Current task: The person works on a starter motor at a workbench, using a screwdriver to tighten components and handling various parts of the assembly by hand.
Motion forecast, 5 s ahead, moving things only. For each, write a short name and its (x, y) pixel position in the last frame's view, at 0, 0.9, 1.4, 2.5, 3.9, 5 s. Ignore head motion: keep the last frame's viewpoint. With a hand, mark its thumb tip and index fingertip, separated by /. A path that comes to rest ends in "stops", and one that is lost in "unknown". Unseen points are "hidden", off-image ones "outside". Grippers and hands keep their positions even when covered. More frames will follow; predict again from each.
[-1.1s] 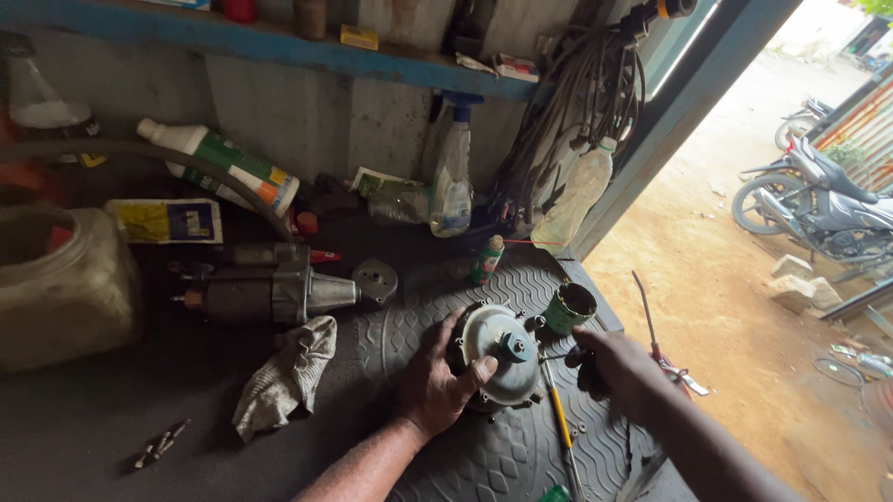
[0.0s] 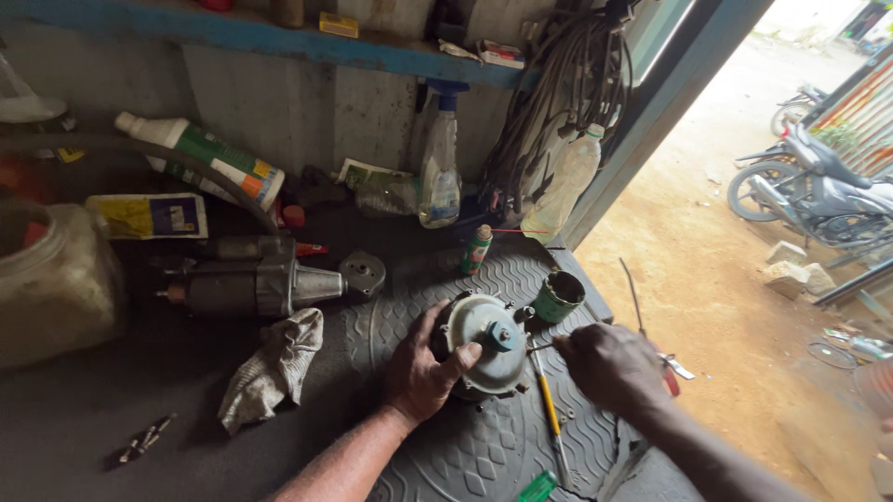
thin metal hex key: (544, 346) (541, 373) (547, 348) (543, 350) (553, 356) hidden
green-handled screwdriver: (536, 489) (536, 489) (536, 489) (536, 489) (536, 489) (561, 447)
left hand: (477, 349)/(445, 302) (479, 349)/(436, 294) (481, 357)/(435, 296) (479, 353)/(447, 299) (471, 347)/(445, 302) (463, 346)/(429, 322)
right hand: (555, 340)/(575, 360) (524, 393)/(527, 370) (574, 355)/(568, 350) (559, 351)/(552, 345) (555, 381)/(555, 335) (557, 459)/(572, 446)

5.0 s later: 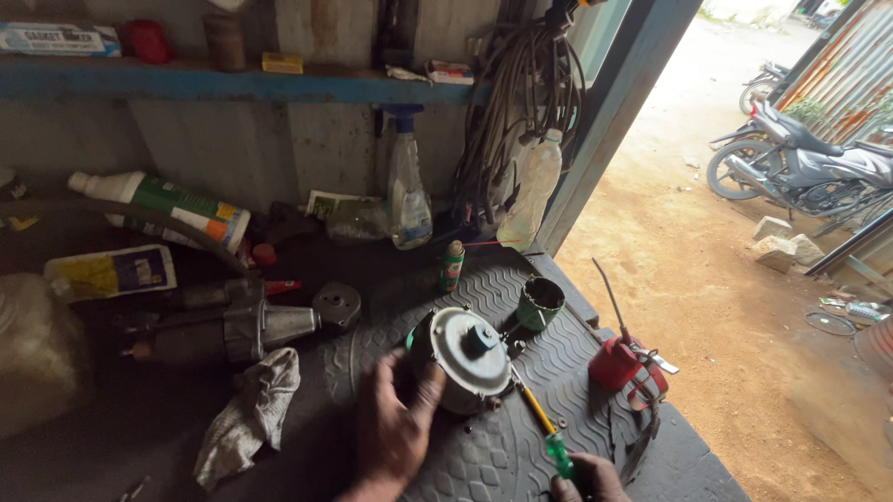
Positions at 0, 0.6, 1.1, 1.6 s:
green-handled screwdriver: (560, 456) (531, 467) (496, 472) hidden
left hand: (439, 368)/(405, 347) (459, 332)/(443, 309) (470, 329)/(454, 304) (471, 327)/(456, 305)
right hand: (558, 469)/(572, 453) (537, 480)/(546, 454) (534, 341)/(531, 325) (540, 325)/(524, 315)

